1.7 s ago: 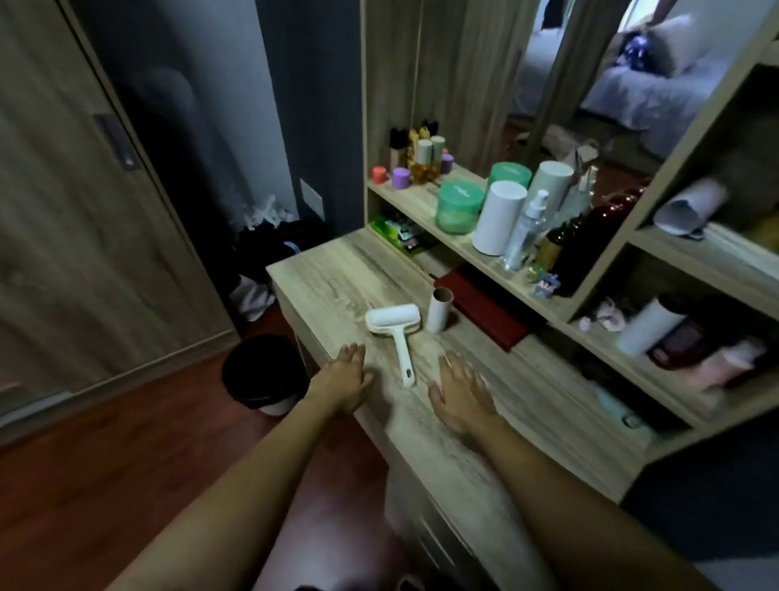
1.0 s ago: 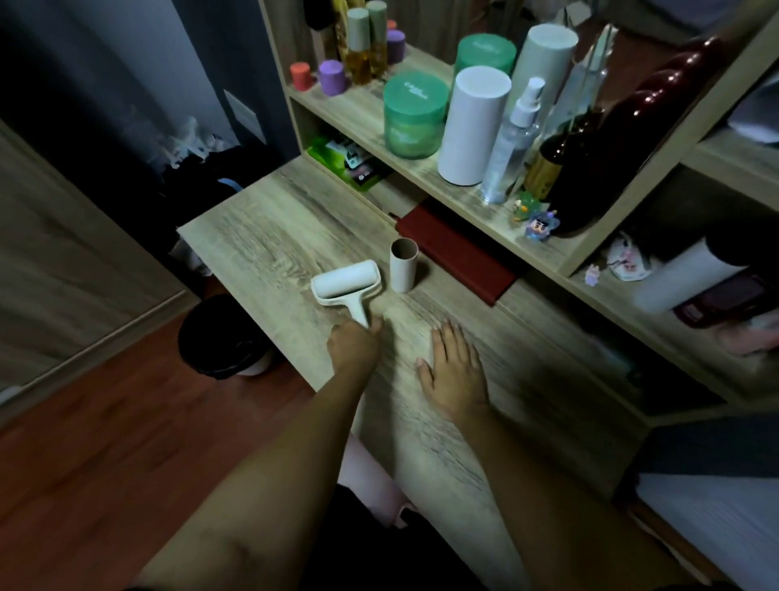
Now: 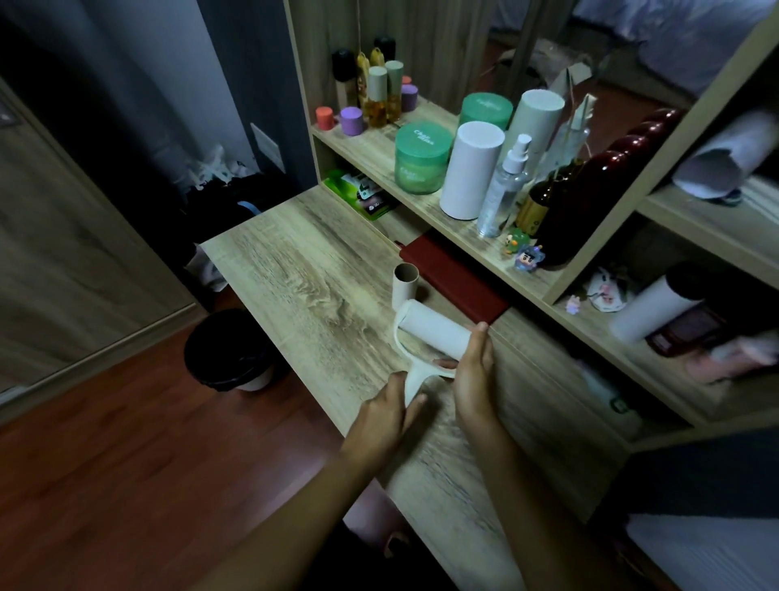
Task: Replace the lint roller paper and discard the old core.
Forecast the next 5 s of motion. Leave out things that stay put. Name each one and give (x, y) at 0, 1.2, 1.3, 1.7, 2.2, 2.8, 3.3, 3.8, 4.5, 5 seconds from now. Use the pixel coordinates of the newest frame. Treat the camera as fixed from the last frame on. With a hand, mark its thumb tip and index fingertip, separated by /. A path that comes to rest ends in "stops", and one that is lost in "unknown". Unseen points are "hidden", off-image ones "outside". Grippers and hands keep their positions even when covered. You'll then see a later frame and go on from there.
white lint roller handle: (417, 373) (442, 408) (442, 413) (439, 417) (454, 418) (464, 410) (473, 412) (478, 419) (480, 432) (482, 433)
white lint paper roll: (435, 330) (437, 347) (437, 349) (440, 354) (439, 352) (435, 356) (440, 361) (440, 366) (415, 363) (423, 364)
left hand: (427, 393)/(413, 374) (414, 352)/(400, 324) (416, 352)/(406, 316) (420, 352)/(405, 316) (417, 344)/(401, 311) (408, 356)/(391, 340) (411, 364)/(397, 350) (412, 368)/(403, 358) (388, 367)/(383, 362) (398, 365)/(389, 353)
right hand: (481, 327)/(465, 329) (486, 332)/(466, 326) (484, 336)/(465, 327) (486, 342)/(471, 333) (483, 334)/(466, 331) (479, 339)/(459, 327) (480, 340)/(460, 332) (483, 344)/(476, 317) (475, 371)/(474, 374) (451, 352)/(445, 335)

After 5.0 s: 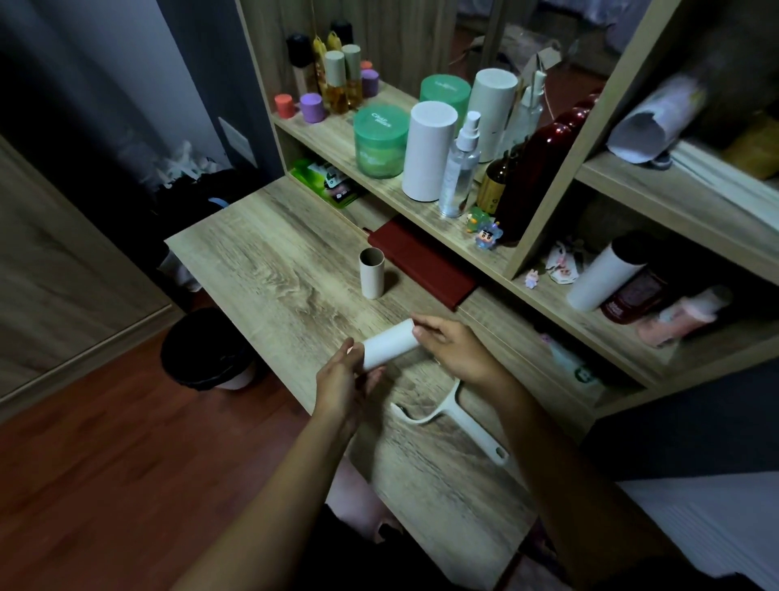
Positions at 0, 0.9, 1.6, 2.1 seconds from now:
white lint paper roll: (388, 345) (359, 351) (415, 319) (408, 302)
round white end cap: hidden hidden (352, 345) (361, 365)
left hand: (364, 347)/(356, 336) (330, 350)/(322, 342) (364, 339)/(354, 332) (364, 379)/(360, 345)
right hand: (415, 331)/(410, 316) (407, 305)/(407, 305) (424, 309)/(432, 311) (412, 305)/(424, 295)

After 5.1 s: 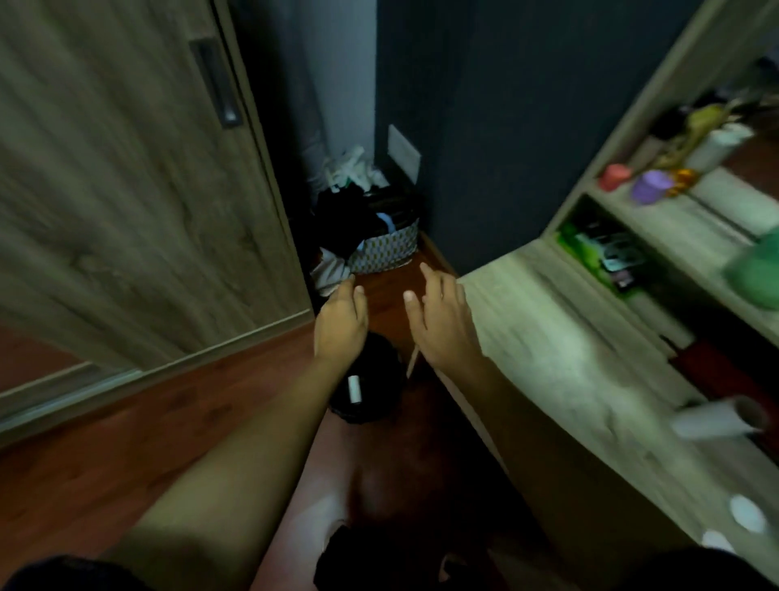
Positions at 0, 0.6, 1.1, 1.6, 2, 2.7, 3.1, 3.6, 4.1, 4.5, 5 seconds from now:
white lint paper roll: (718, 419) (718, 419) (727, 429) (769, 440) outside outside outside outside outside outside outside
round white end cap: (747, 513) (747, 513) (747, 513) (747, 513) (747, 513) (747, 513) (754, 508) outside outside outside outside
round white end cap: (717, 542) (717, 542) (716, 548) (721, 486) (768, 468) outside outside hidden hidden hidden hidden
left hand: (359, 287)/(353, 279) (672, 475)/(643, 444) (747, 588)/(724, 566) (768, 515)/(732, 482) outside outside outside outside outside outside/(760, 461) outside/(759, 445)
right hand: (409, 290)/(424, 265) outside/(777, 397) (746, 449)/(729, 413) outside outside (764, 505)/(741, 459) (760, 510)/(739, 471) outside outside outside outside

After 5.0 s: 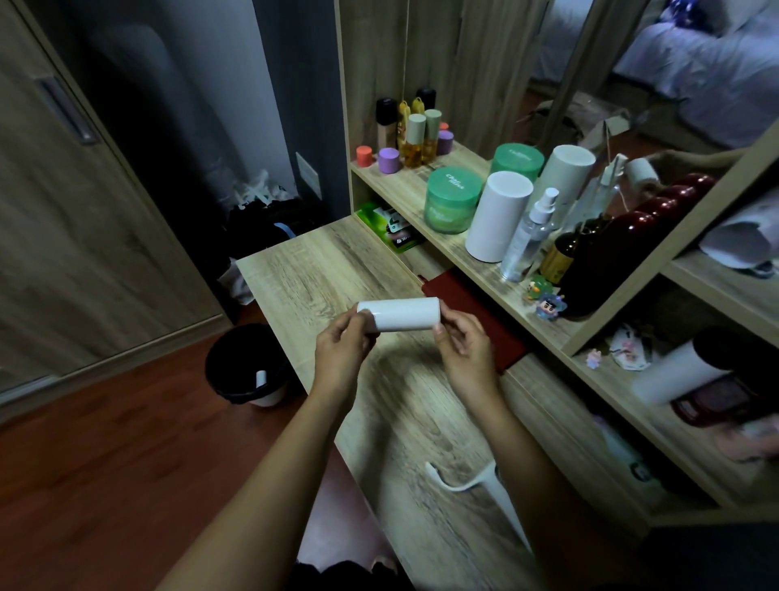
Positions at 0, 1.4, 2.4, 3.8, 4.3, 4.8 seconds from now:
white lint roller handle: (492, 481) (481, 430) (464, 377) (437, 372) (426, 364) (419, 373)
white lint paper roll: (399, 314) (399, 339) (412, 362) (402, 346) (403, 322) (402, 326)
round white end cap: (438, 313) (420, 338) hidden hidden hidden hidden
left hand: (365, 312)/(368, 306) (380, 330)/(383, 335) (410, 343)/(406, 326) (430, 369)/(408, 319) (409, 339)/(395, 291) (402, 349)/(399, 294)
right hand: (436, 326)/(436, 308) (486, 375)/(477, 378) (450, 321)/(453, 341) (428, 316)/(421, 337) (431, 353)/(416, 364) (424, 362)/(405, 369)

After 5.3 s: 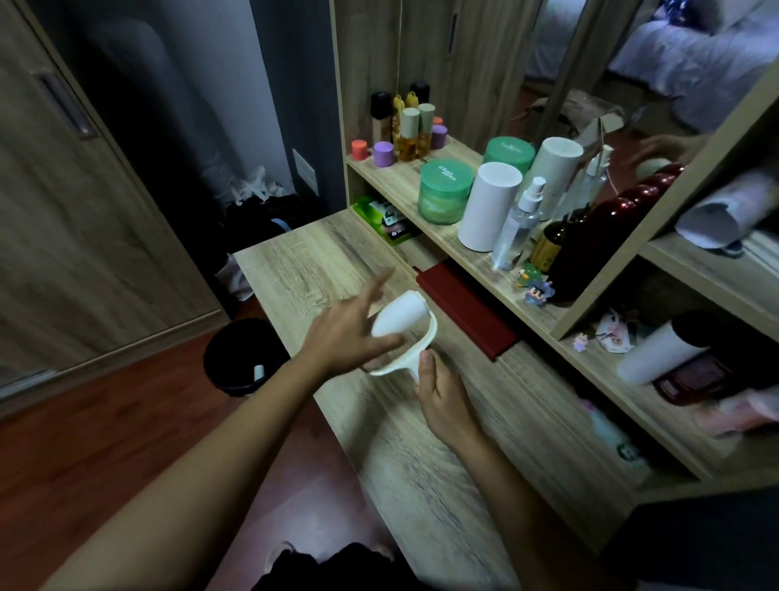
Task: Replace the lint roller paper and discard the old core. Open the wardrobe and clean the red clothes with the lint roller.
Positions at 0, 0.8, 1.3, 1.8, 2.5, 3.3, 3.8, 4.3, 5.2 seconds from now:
white lint roller handle: (413, 361) (387, 324) (175, 237) (71, 174) (103, 87) outside outside outside outside
white lint paper roll: (398, 317) (369, 285) (149, 208) (42, 144) (83, 65) outside outside outside outside
wooden sliding wardrobe door: (79, 213) (79, 213) (79, 213) (79, 213) outside outside outside outside outside
left hand: (395, 313)/(379, 259) (325, 283)/(324, 265) (67, 213)/(56, 178) outside (63, 123)/(70, 110) outside outside outside outside
right hand: (421, 350)/(403, 364) (390, 311)/(376, 334) (156, 239)/(175, 253) (49, 172)/(72, 189) (90, 87)/(105, 100) outside outside outside outside

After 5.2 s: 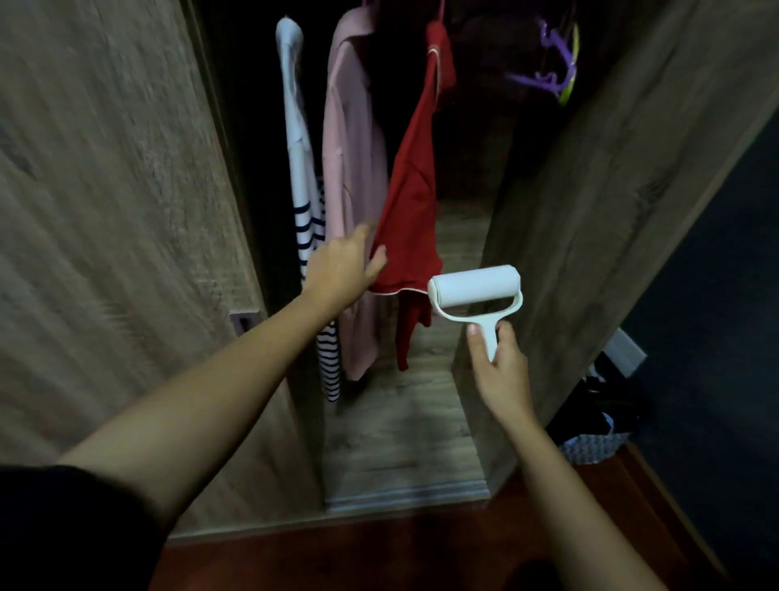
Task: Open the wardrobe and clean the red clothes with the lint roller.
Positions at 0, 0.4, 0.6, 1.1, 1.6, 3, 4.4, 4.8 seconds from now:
white lint roller handle: (488, 324) (517, 274) (491, 232) (417, 197) (319, 265) (360, 242) (338, 287) (352, 289)
white lint paper roll: (476, 285) (507, 239) (480, 198) (389, 169) (284, 241) (337, 219) (322, 265) (334, 276)
red polo shirt: (411, 201) (422, 193) (389, 193) (367, 181) (352, 168) (351, 160) (359, 158) (355, 154)
left hand: (382, 246)/(363, 230) (405, 243)/(392, 247) (314, 210)/(310, 212) (222, 168)/(235, 184) (217, 161)/(225, 189) stops
right hand: (477, 325)/(482, 336) (502, 272)/(505, 285) (480, 236)/(480, 239) (420, 204)/(405, 206) (322, 262)/(324, 270) (361, 254)/(362, 268) (336, 299)/(341, 302) (356, 294)/(361, 293)

